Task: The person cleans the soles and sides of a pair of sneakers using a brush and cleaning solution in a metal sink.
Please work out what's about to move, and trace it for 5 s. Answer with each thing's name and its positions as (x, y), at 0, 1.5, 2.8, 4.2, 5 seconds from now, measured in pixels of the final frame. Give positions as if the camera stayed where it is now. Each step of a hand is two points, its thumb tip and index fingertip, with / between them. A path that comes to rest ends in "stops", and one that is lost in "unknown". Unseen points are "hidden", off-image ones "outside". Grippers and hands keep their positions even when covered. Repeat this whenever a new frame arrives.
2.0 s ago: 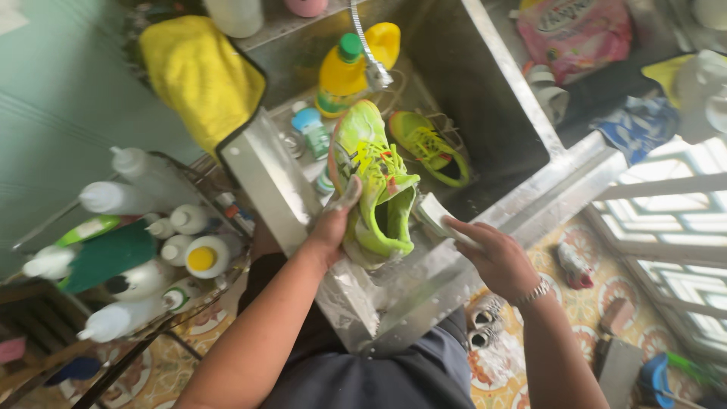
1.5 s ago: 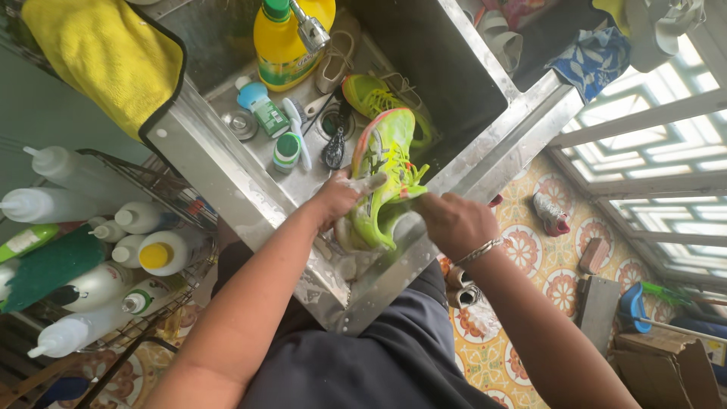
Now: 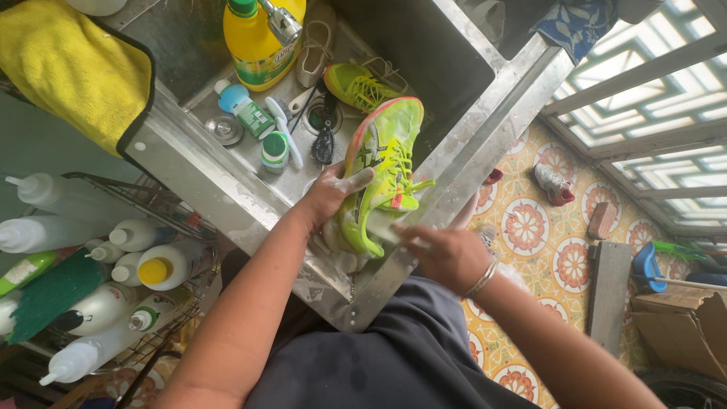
neon yellow-green sneaker with orange sole: (381, 174) (372, 159) (361, 154) (288, 131) (298, 124)
white scrub brush: (386, 229) (374, 245) hidden (390, 160) (362, 171)
left hand: (371, 173)/(377, 165) (366, 186)/(364, 153) (346, 163)/(340, 107) (253, 130)/(320, 123) (238, 118)/(309, 103)
right hand: (403, 243)/(399, 232) (393, 257)/(382, 251) (383, 218)/(380, 233) (413, 187)/(403, 173) (381, 188)/(372, 178)

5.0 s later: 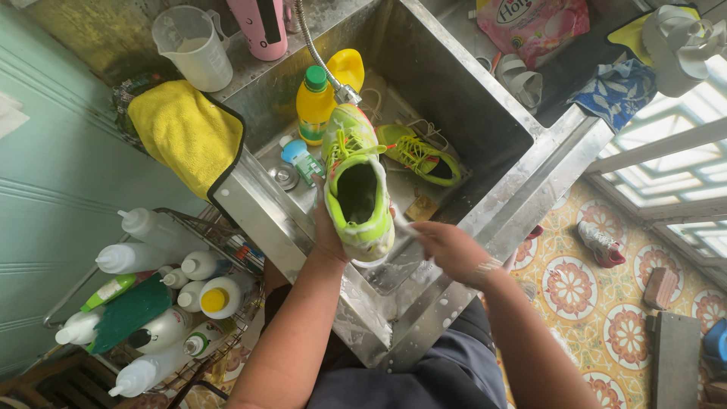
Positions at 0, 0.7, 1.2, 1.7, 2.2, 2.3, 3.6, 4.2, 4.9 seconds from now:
neon yellow-green sneaker with orange sole: (356, 182) (402, 215) (409, 218) (408, 218) (411, 219) (413, 223) (422, 229) (419, 228) (415, 220)
white scrub brush: (404, 224) (417, 261) (425, 254) (419, 260) (422, 267) (422, 268) (409, 292) (409, 284) (402, 278)
left hand: (309, 175)/(366, 166) (387, 215)/(390, 213) (395, 209)/(388, 176) (396, 209)/(404, 195) (401, 215)/(408, 210) (404, 219)/(409, 212) (411, 226)/(414, 215) (410, 223)/(410, 199) (408, 221)/(399, 178)
right hand: (421, 240)/(412, 231) (430, 261)/(426, 269) (433, 251)/(428, 255) (430, 258)/(422, 257) (445, 263)/(439, 251) (436, 285)/(430, 269) (429, 309)/(414, 305) (419, 287)/(412, 288) (412, 286)/(401, 277)

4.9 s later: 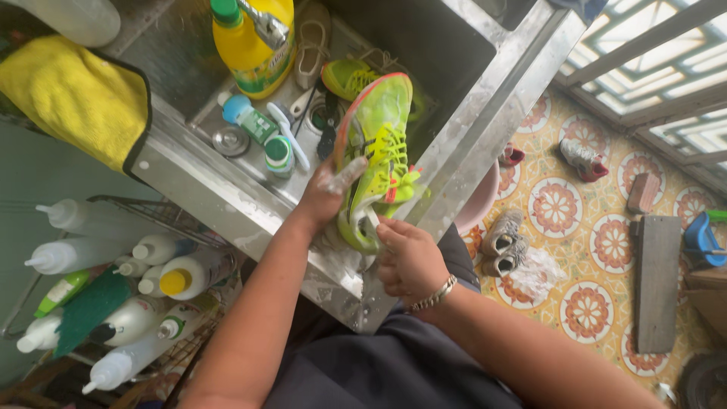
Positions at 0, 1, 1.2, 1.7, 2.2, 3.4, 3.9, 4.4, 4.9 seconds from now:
neon yellow-green sneaker with orange sole: (376, 159) (350, 136) (363, 144) (360, 159) (362, 153) (374, 157) (271, 122) (300, 121) (332, 106)
white scrub brush: (374, 225) (368, 209) (376, 208) (396, 206) (374, 226) (373, 241) (372, 162) hidden hidden
left hand: (366, 162)/(351, 112) (327, 142)/(316, 99) (337, 150)/(328, 102) (354, 155)/(335, 98) (349, 154)/(352, 128) (357, 158)/(362, 135) (229, 128)/(268, 97) (254, 119)/(298, 102) (266, 34)/(259, 47)
right hand: (384, 232)/(374, 224) (383, 225)/(376, 212) (397, 186)/(398, 182) (387, 209)/(389, 205) (388, 243)/(377, 220) (392, 263)/(377, 252) (397, 190)/(385, 173) (333, 103)/(325, 120) (330, 81)/(332, 74)

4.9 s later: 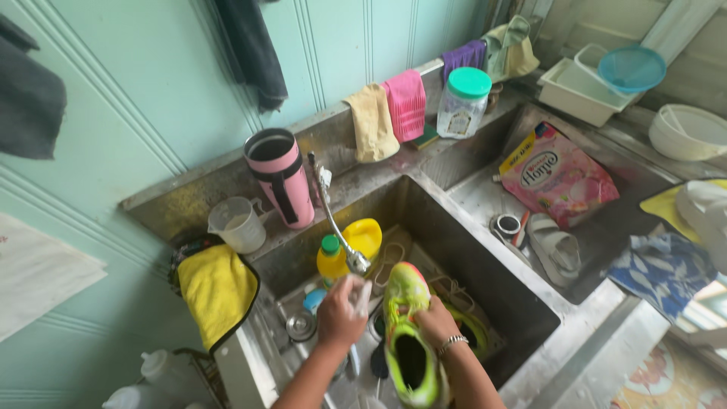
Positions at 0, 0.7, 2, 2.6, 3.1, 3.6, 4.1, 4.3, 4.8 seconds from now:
neon yellow-green sneaker with orange sole: (409, 333) (422, 347) (425, 364) (420, 361) (418, 358) (399, 338) (358, 343) (357, 336) (344, 320)
left hand: (370, 285)/(362, 287) (383, 216)/(371, 195) (371, 304)/(380, 310) (357, 300)/(379, 317) (354, 305)/(386, 305) (409, 324)/(396, 298) (342, 327)/(345, 287) (318, 310)/(321, 270) (318, 301)/(319, 264)
right hand: (412, 313)/(415, 305) (416, 329)/(428, 312) (421, 347)/(408, 335) (407, 350)/(407, 328) (409, 355)/(415, 318) (401, 354)/(402, 300) (391, 355)/(384, 362) (373, 379)/(367, 377) (345, 378)/(337, 358)

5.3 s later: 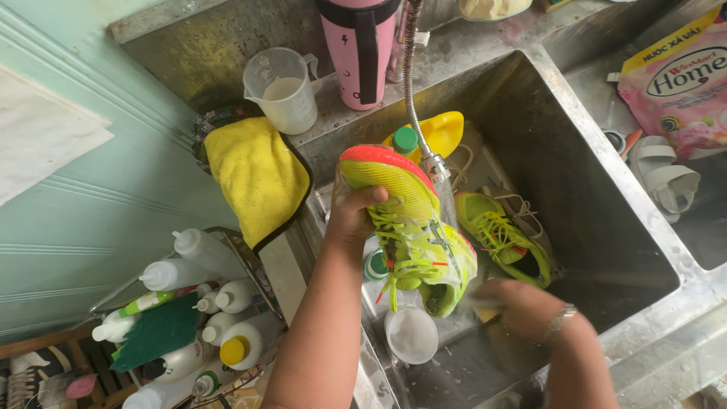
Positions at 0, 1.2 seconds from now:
neon yellow-green sneaker with orange sole: (409, 225) (472, 253)
white scrub brush: (475, 302) (533, 227)
left hand: (383, 192)/(387, 154) (453, 214)/(451, 195)
right hand: (507, 317)/(471, 295) (527, 249)/(546, 218)

